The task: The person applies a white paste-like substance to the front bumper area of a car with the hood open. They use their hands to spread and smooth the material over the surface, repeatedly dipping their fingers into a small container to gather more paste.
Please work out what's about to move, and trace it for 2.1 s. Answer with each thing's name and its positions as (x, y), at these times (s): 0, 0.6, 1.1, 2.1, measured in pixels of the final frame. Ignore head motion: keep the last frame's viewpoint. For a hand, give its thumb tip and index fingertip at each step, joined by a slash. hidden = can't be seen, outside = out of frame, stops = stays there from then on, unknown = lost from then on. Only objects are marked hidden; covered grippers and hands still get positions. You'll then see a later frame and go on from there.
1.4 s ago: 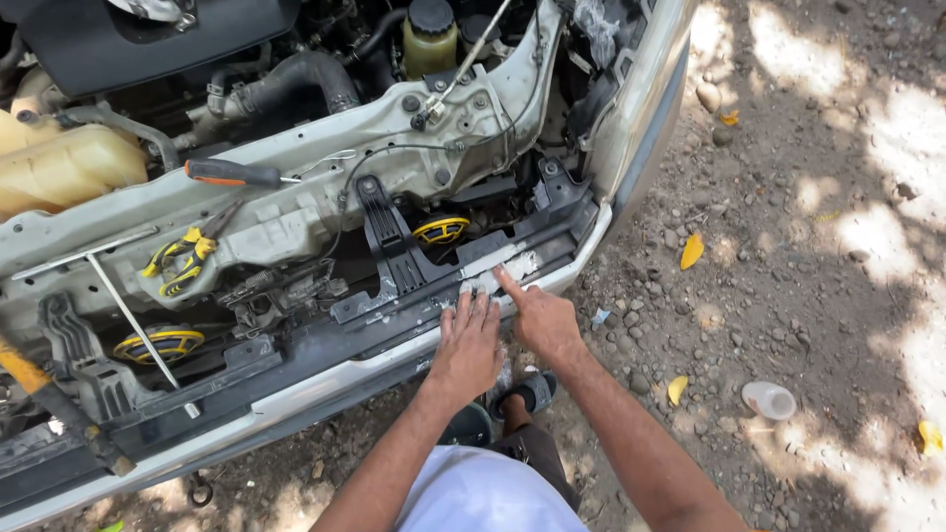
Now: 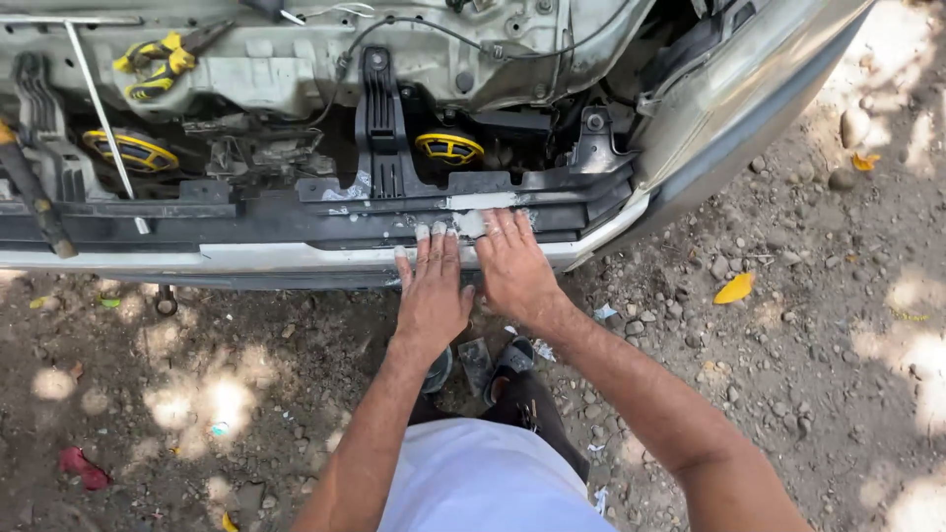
right hand: (485, 276)/(489, 243) (476, 274)/(485, 235) (486, 269)/(481, 237) (509, 280)/(504, 226)

